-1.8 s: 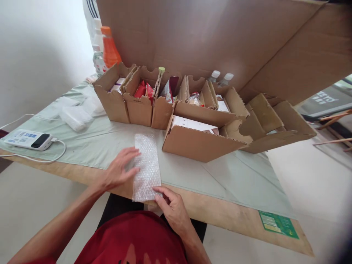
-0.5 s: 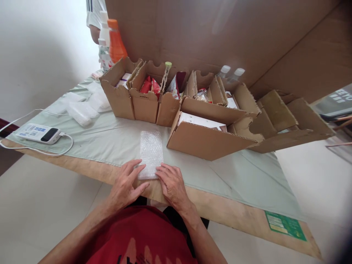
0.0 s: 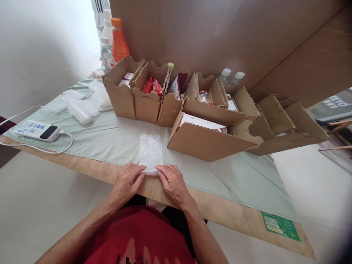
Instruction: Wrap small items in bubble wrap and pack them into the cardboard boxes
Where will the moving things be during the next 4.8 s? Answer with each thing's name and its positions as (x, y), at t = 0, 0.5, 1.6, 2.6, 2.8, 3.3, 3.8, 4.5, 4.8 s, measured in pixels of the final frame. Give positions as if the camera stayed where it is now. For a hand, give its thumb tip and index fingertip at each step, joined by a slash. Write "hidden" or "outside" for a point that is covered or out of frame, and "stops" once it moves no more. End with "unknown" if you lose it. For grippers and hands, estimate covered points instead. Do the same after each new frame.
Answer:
bubble wrap sheet: (151, 157) (150, 157) (151, 162) (161, 175) (174, 177) (252, 126) (241, 132) hidden hidden
left hand: (141, 173)/(146, 169) (142, 164)/(143, 157) (141, 166)/(146, 158) (158, 177)/(156, 170) (164, 176)/(162, 172) (165, 178)/(167, 174) stops
right hand: (159, 171)/(152, 168) (159, 172)/(152, 166) (158, 170)/(153, 163) (168, 181)/(168, 178) (188, 182)/(185, 177) (264, 126)/(260, 125) (250, 128)/(244, 125) (238, 124)/(229, 126) (210, 124)/(192, 120)

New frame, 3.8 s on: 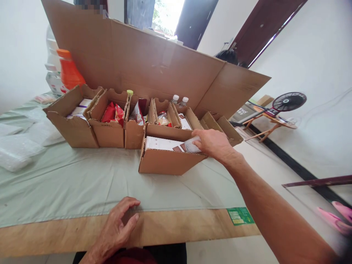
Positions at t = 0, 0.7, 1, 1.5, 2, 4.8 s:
cardboard box with white carton: (170, 153) (170, 153) (170, 153) (170, 153) (172, 156) (213, 160)
left hand: (136, 213)/(140, 205) (136, 210)/(140, 203) (137, 210)/(140, 203) (131, 199)/(131, 188) (157, 165)/(149, 150) (218, 219)/(219, 189)
right hand: (198, 142)/(194, 139) (189, 140)/(184, 142) (169, 143)/(155, 142) (199, 139)/(190, 134) (190, 165)/(188, 157) unknown

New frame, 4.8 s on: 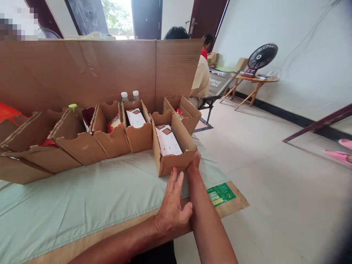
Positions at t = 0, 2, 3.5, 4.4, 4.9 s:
cardboard box with white carton: (172, 144) (160, 121) stops
cardboard box with white carton: (137, 126) (181, 183) (124, 153) (90, 162) (90, 162)
long bubble wrap strip: outside outside outside (97, 239) (110, 209)
left hand: (186, 205)/(181, 173) (137, 199)/(136, 173) outside outside (55, 219)/(62, 203)

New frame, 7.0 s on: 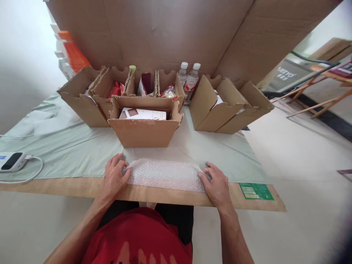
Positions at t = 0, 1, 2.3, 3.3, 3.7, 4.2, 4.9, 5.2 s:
long bubble wrap strip: (164, 175) (183, 167) (185, 160) (182, 161) (184, 168) (182, 173) (179, 180) (179, 173)
left hand: (129, 168)/(127, 168) (173, 205)/(173, 185) (166, 176)/(170, 168) (170, 180)/(174, 171) (171, 175)/(175, 173) (170, 179)/(175, 174) (171, 180)/(174, 173) (166, 175)/(162, 161)
right hand: (201, 172)/(201, 174) (187, 211)/(184, 192) (183, 189)/(179, 178) (187, 183)/(181, 176) (191, 189)/(188, 179) (192, 190)/(190, 179) (188, 191)/(189, 178) (185, 179)/(185, 171)

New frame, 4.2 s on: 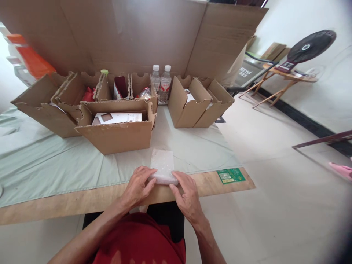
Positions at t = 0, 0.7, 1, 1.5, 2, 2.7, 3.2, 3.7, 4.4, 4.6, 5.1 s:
long bubble wrap strip: (163, 169) (162, 177) (161, 170) (153, 180) (154, 180) (160, 112) (151, 117) (146, 117) (149, 118) stops
left hand: (153, 178)/(157, 172) (154, 178)/(156, 171) (148, 174)/(145, 161) (150, 179)/(149, 165) (143, 176)/(147, 167) (138, 169)/(141, 165) (138, 170)/(142, 166) (138, 171)/(142, 166) (136, 171)/(141, 167) (108, 163)/(108, 155) (109, 140)/(104, 129)
right hand: (173, 184)/(171, 174) (170, 186)/(170, 173) (167, 175)/(167, 167) (161, 185)/(161, 174) (157, 180)/(159, 178) (157, 103)/(157, 103) (147, 110)/(147, 115) (145, 113)/(143, 117) (148, 107)/(143, 105) (166, 125)/(166, 119) (146, 136)/(148, 130)

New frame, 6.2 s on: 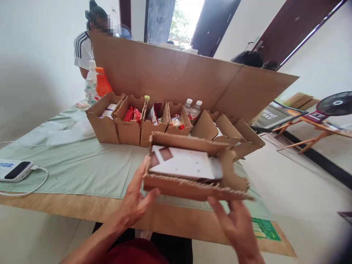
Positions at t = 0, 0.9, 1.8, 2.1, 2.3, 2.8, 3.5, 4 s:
cardboard box with white carton: (193, 169) (194, 171) (212, 169) (214, 167) (213, 165) (212, 162) (199, 135) (199, 132)
long bubble wrap strip: (216, 169) (209, 182) (217, 189) (222, 182) (218, 182) (219, 181) hidden hidden
left hand: (155, 182)/(148, 161) (168, 169)/(158, 156) (189, 203)/(188, 179) (191, 205)/(193, 179) (190, 203)/(190, 178) (189, 201)/(191, 176) (187, 195)/(188, 174) (187, 196)/(191, 181)
right hand: (205, 190)/(207, 187) (216, 205)/(225, 184) (213, 197)/(214, 193) (217, 193)/(217, 193) (216, 192)/(216, 190) (215, 191)/(215, 188) (203, 157)/(202, 164) (192, 159)/(191, 150)

